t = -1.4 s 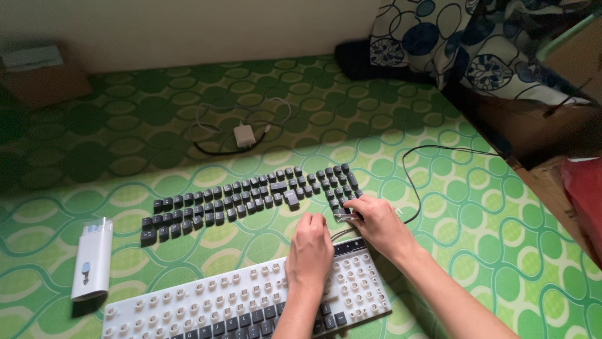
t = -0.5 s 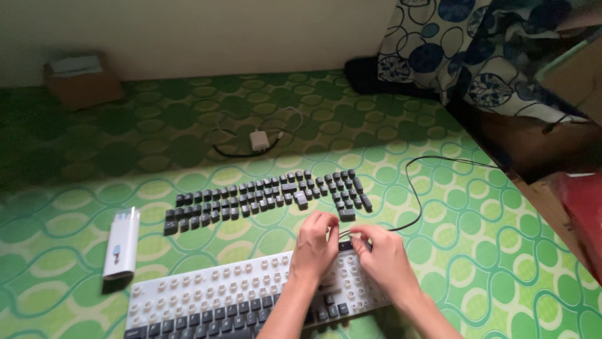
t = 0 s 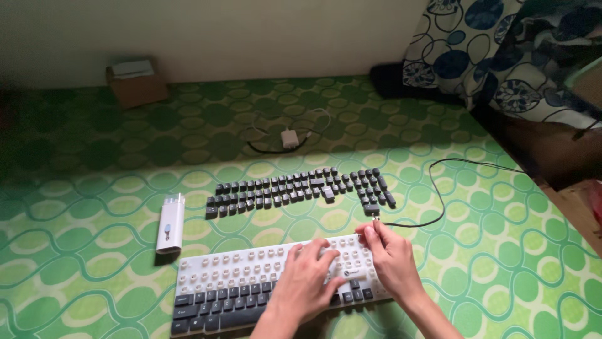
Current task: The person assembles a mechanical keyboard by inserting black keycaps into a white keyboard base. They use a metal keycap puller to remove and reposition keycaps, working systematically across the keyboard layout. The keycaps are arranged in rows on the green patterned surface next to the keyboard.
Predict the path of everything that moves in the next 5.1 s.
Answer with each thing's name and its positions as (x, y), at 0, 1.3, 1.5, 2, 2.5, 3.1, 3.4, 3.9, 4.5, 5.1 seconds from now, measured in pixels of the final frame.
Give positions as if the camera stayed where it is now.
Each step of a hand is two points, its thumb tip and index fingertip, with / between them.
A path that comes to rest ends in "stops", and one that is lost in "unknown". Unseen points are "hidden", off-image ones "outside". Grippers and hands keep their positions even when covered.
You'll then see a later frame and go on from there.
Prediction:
wire keycap puller with dark handle: (375, 229) (383, 262) (375, 268) (368, 272) (376, 267) (374, 271) (366, 275) (381, 281) (372, 263) (370, 269)
left hand: (343, 281)/(336, 255) (358, 295)/(353, 269) (356, 293)/(354, 274) (354, 291)/(349, 277) (356, 291)/(349, 278) (356, 290)/(351, 275) (354, 292)/(353, 273) (357, 295)/(352, 281) (357, 289)/(350, 277) (359, 290)/(354, 276)
right hand: (368, 229)/(359, 232) (372, 266)/(370, 262) (364, 272)/(363, 264) (357, 277)/(359, 272) (365, 270)/(363, 274) (362, 274)/(363, 268) (358, 276)/(358, 271) (369, 287)/(363, 282) (362, 269)/(362, 264) (359, 278)/(362, 272)

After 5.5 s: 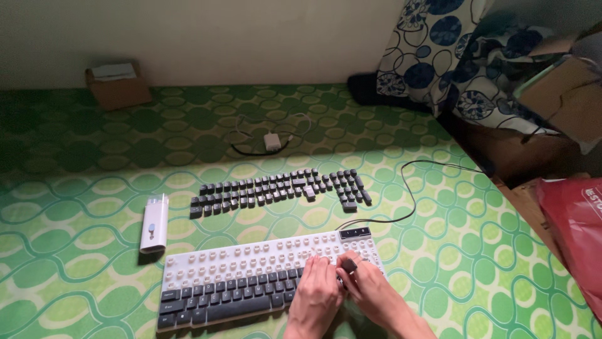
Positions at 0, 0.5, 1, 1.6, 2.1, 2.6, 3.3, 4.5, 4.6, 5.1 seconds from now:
wire keycap puller with dark handle: (348, 265) (350, 263) (355, 258) (319, 246) (230, 252) (206, 267) (203, 278) (249, 244) (254, 242) (252, 235)
white keyboard: (273, 278) (273, 278) (273, 278) (280, 278) (296, 271) (306, 266) stops
black Caps Lock keycap: (170, 295) (170, 295) (170, 295) (170, 295) hidden hidden (186, 295) (202, 269) (207, 264) (199, 240)
left hand: (336, 279)/(332, 267) (334, 275)/(334, 270) (338, 275)/(336, 272) (237, 279)/(234, 251) (211, 295)/(207, 261) (202, 294)/(197, 289) (196, 302)/(197, 288) (208, 262)/(210, 256) (207, 261)/(211, 253) (199, 240)/(208, 228)
right hand: (340, 272)/(340, 266) (344, 271)/(341, 265) (349, 267)/(342, 264) (310, 252)/(309, 243) (220, 270)/(221, 252) (201, 281)/(200, 266) (199, 292)/(197, 278) (240, 251)/(235, 248) (245, 246)/(240, 242) (238, 235)/(237, 228)

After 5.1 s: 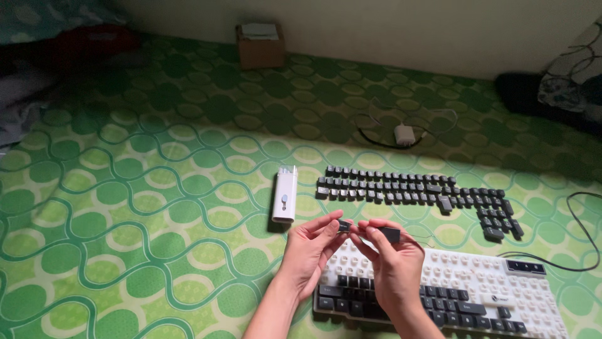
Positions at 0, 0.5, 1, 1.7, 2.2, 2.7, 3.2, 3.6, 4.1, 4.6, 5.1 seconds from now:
wire keycap puller with dark handle: (389, 234) (379, 224) (355, 210) (335, 196) (334, 194) (333, 194) (333, 194) (333, 195) (332, 200) (368, 216) (362, 243)
black Caps Lock keycap: (343, 226) (336, 216) (328, 207) (320, 199) (319, 198) (319, 196) (319, 196) (319, 198) (319, 200) (318, 195) (318, 195)
left hand: (335, 223)/(342, 212) (340, 214)/(349, 214) (323, 199)/(331, 198) (293, 192)/(294, 189) (293, 192)/(295, 191) (293, 192)/(294, 190) (294, 193)/(294, 190) (294, 192)/(294, 190) (294, 193)/(293, 190) (349, 252)/(346, 237) (336, 275)/(337, 270)
right hand: (374, 230)/(372, 222) (375, 220)/(371, 213) (330, 219)/(335, 197) (322, 206)/(323, 193) (321, 205)/(324, 192) (321, 204)/(324, 189) (322, 204)/(323, 188) (321, 204)/(324, 192) (321, 206)/(322, 191) (371, 199)/(360, 204) (349, 255)/(352, 239)

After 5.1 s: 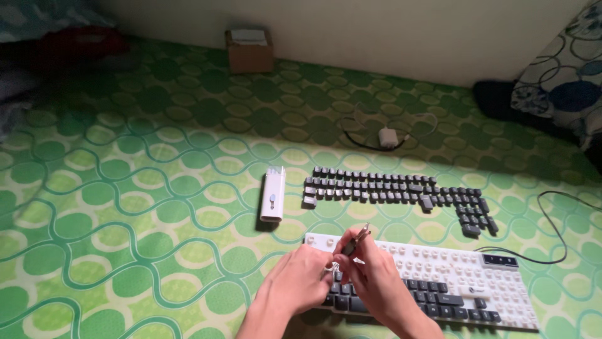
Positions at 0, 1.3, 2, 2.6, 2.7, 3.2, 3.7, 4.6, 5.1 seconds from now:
wire keycap puller with dark handle: (351, 246) (375, 249) (389, 243) (349, 215) (346, 215) (340, 205) (336, 204) (372, 255) (362, 262)
small black keycap: (335, 276) (341, 274) (348, 242) (329, 214) (327, 212) (327, 203) stops
left hand: (326, 277)/(327, 273) (340, 273)/(336, 264) (340, 228)/(352, 239) (326, 209)/(326, 211) (326, 208)/(326, 210) (305, 213)/(307, 213) (305, 215)/(306, 214) (345, 272)/(343, 268) (337, 283)/(352, 268)
right hand: (339, 257)/(341, 242) (365, 255)/(357, 250) (385, 243)/(380, 238) (325, 224)/(331, 208) (326, 221)/(330, 207) (328, 209)/(331, 198) (326, 208)/(328, 195) (374, 241)/(371, 241) (349, 263)/(356, 256)

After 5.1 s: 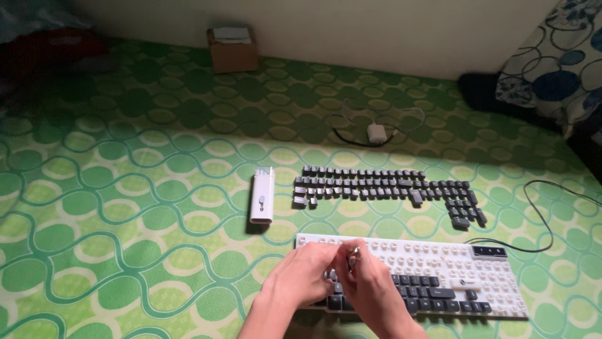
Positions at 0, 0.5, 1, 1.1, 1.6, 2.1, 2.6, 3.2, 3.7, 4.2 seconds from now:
wire keycap puller with dark handle: (354, 258) (361, 268) (389, 249) (389, 246) (373, 233) (379, 233) (376, 231) (359, 239) (344, 223) (339, 199)
small black keycap: hidden (334, 276) (342, 246) (343, 243) (340, 228) (335, 228) (329, 226) (324, 212) (322, 221) (326, 198)
left hand: (329, 281)/(343, 265) (326, 281)/(330, 270) (341, 250)/(340, 241) (341, 244)/(343, 237) (333, 225)/(341, 223) (334, 224)/(343, 222) (325, 223)/(332, 219) (322, 212)/(329, 206) (323, 216)/(323, 215) (307, 218)/(310, 215)
right hand: (340, 260)/(347, 253) (346, 268)/(342, 267) (375, 245)/(366, 242) (377, 241)/(367, 237) (372, 229)/(362, 227) (374, 228)/(365, 227) (369, 226)/(358, 228) (365, 229)/(356, 232) (327, 231)/(329, 216) (330, 207)/(330, 194)

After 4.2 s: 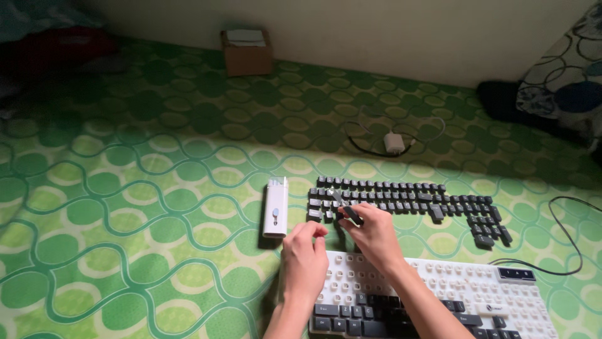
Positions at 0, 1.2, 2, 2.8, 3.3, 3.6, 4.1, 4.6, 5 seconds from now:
wire keycap puller with dark handle: (353, 215) (395, 240) (383, 277) (388, 283) (412, 270) (415, 271) (413, 268) (371, 243) (358, 217)
small black keycap: hidden hidden hidden (368, 300) (368, 285) (369, 277) (376, 279) (352, 248) (347, 218)
left hand: (319, 236)/(322, 233) (367, 282)/(364, 268) (358, 303)/(356, 292) (356, 306)/(352, 290) (362, 280)/(361, 274) (366, 281)/(363, 268) (370, 262)/(378, 272) (348, 242)/(346, 240) (324, 233)/(324, 233)
right hand: (342, 223)/(343, 209) (388, 243)/(395, 231) (371, 291)/(379, 278) (378, 292)/(377, 277) (405, 275)/(396, 266) (406, 273)/(400, 264) (410, 269)/(404, 261) (351, 255)/(351, 239) (350, 224)/(349, 209)

